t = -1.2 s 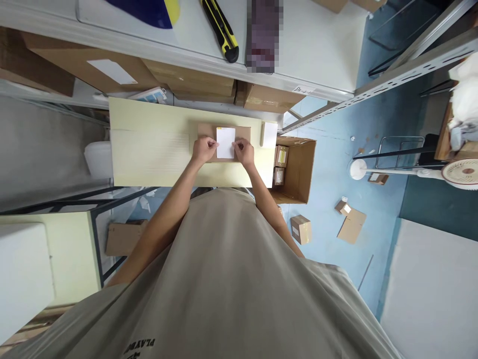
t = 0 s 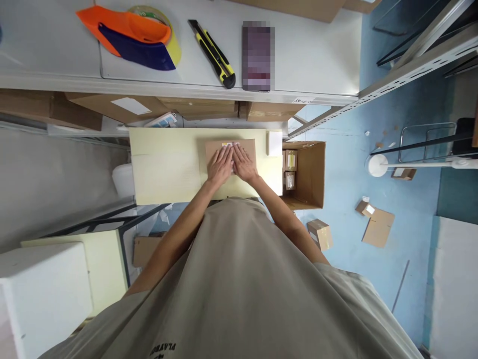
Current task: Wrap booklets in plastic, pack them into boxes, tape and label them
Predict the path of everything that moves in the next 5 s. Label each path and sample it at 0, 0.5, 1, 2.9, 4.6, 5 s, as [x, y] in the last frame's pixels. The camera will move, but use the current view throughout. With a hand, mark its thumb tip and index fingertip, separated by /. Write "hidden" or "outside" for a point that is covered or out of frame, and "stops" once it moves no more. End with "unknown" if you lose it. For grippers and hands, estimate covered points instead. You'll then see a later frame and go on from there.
white shipping label: [231, 152] [230, 154] [227, 154] [280, 171] hidden hidden
small taped cardboard box: [230, 156] [230, 156] [230, 157] [275, 183] [291, 160] [291, 160]
left hand: [232, 163]/[234, 148] [229, 165]/[226, 146] [230, 181]/[231, 164] [259, 187]/[254, 179] [297, 182]/[299, 179] [264, 198]/[263, 195]
right hand: [232, 162]/[230, 149] [232, 166]/[233, 152] [229, 158]/[227, 145] [293, 197]/[290, 193] unknown

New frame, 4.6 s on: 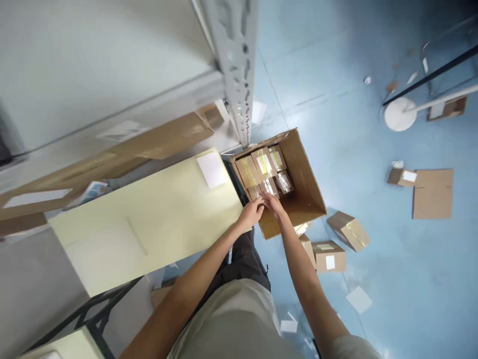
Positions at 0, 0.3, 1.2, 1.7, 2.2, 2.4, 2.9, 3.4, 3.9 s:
left hand: [264, 207]/[267, 199] [171, 296]/[184, 277] outside outside outside outside outside outside outside

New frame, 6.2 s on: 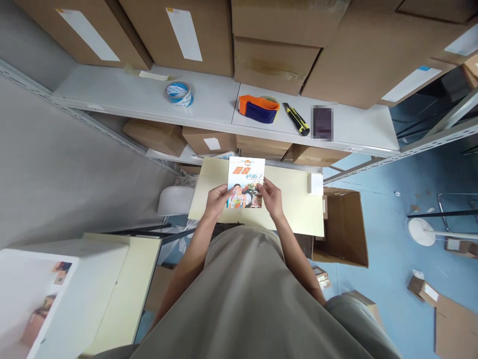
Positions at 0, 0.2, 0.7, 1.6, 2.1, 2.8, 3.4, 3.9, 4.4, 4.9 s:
booklet with colorful front and lavender back: [246, 182] [242, 181] [250, 186] [247, 188] [245, 188] [251, 187] [242, 189] [243, 190] [242, 189] [240, 195]
left hand: [237, 189]/[237, 186] [240, 189]/[239, 186] [233, 191]/[233, 185] [239, 195]/[238, 193] [236, 197]/[236, 192] [241, 196]/[237, 187] [235, 194]/[232, 191] [234, 195]/[229, 184] [226, 196]/[223, 184] [220, 195]/[219, 188]
right hand: [260, 184]/[257, 177] [250, 188]/[251, 178] [259, 188]/[255, 192] [257, 191]/[251, 188] [259, 190]/[253, 187] [260, 188]/[258, 192] [259, 190]/[260, 182] [252, 194]/[249, 191] [257, 194]/[256, 190] [256, 194]/[254, 194]

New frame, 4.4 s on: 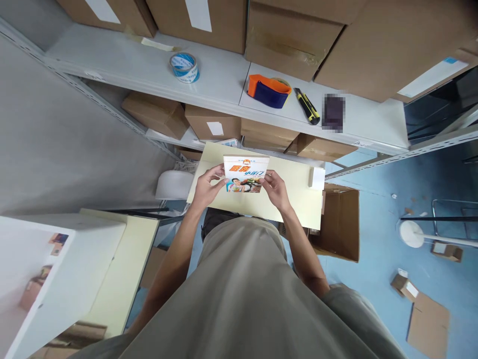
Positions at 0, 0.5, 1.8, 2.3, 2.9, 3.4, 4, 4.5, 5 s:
booklet with colorful front and lavender back: [245, 175] [242, 180] [219, 175] [216, 158] stops
translucent plastic wrapping sheet: hidden hidden hidden [209, 184] [213, 189] [200, 176] [254, 188] [249, 197] [249, 191]
left hand: [228, 180]/[226, 168] [222, 177]/[222, 170] [206, 178]/[206, 176] [200, 164]/[205, 161] [189, 180]/[190, 181] [158, 163]/[159, 165] [246, 180]/[245, 178] [237, 194]/[232, 183] [250, 179]/[253, 177]
right hand: [261, 180]/[259, 176] [260, 179]/[257, 179] [227, 175]/[231, 172] [221, 159]/[224, 160] [234, 192]/[233, 193] [227, 162]/[233, 168] [304, 182]/[302, 186] [297, 193]/[297, 194] [289, 172]/[287, 172]

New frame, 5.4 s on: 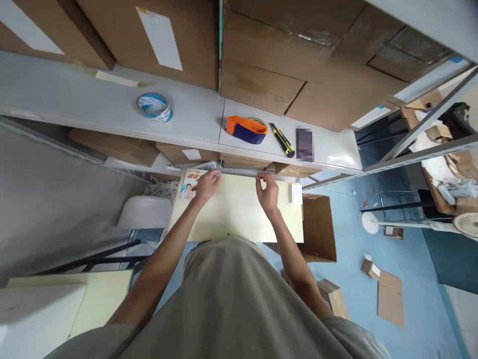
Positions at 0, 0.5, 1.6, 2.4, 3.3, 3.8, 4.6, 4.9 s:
booklet with colorful front and lavender back: [192, 184] [195, 186] [244, 211] [239, 207] [240, 208] [240, 207] [244, 207] [244, 207]
translucent plastic wrapping sheet: [233, 210] [233, 210] [233, 210] [207, 212] [210, 211] [204, 215] [209, 211] [210, 208]
left hand: [219, 178]/[221, 174] [199, 183]/[187, 180] [243, 210]/[239, 212] [235, 207]/[233, 208] [233, 208]/[233, 209] [238, 208]/[231, 209] [250, 217]/[245, 210] [249, 223]/[249, 214]
right hand: [259, 179]/[256, 177] [229, 196]/[226, 197] [253, 216]/[254, 215] [261, 209]/[261, 211] [259, 210]/[258, 209] [238, 217]/[236, 216] [250, 207]/[251, 210] [253, 207]/[252, 204]

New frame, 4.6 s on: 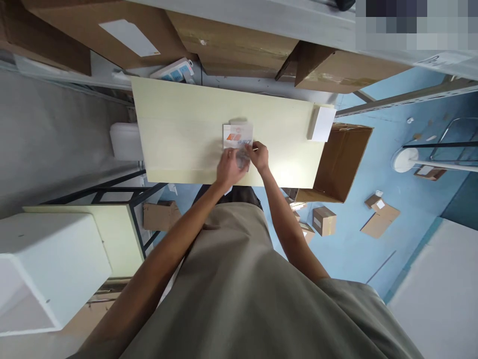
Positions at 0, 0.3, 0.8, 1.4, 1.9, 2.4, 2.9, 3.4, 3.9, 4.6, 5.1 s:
booklet with colorful front and lavender back: [238, 145] [238, 145] [230, 146] [217, 145] [219, 146] [215, 139] [244, 145] stops
translucent plastic wrapping sheet: [196, 146] [194, 143] [187, 144] [183, 145] [184, 145] [179, 139] [198, 144] stops
yellow and black utility knife: outside outside outside outside outside outside outside outside outside [280, 112] [245, 157]
left hand: [245, 160]/[239, 149] [244, 167]/[245, 154] [226, 168]/[227, 162] [212, 163]/[219, 171] [203, 158]/[205, 151] [200, 149]/[201, 145] [230, 158]/[231, 150] [233, 151]/[237, 145] [293, 21]/outside [219, 158]/[223, 153] [216, 150]/[220, 140]
right hand: [246, 145]/[248, 148] [249, 145]/[249, 141] [230, 109]/[238, 118] [202, 131]/[206, 121] [227, 152]/[235, 148] [212, 141]/[220, 144] [248, 146]/[252, 147] [266, 147]/[266, 143] outside [280, 134]/[289, 111] [240, 166]/[247, 155]

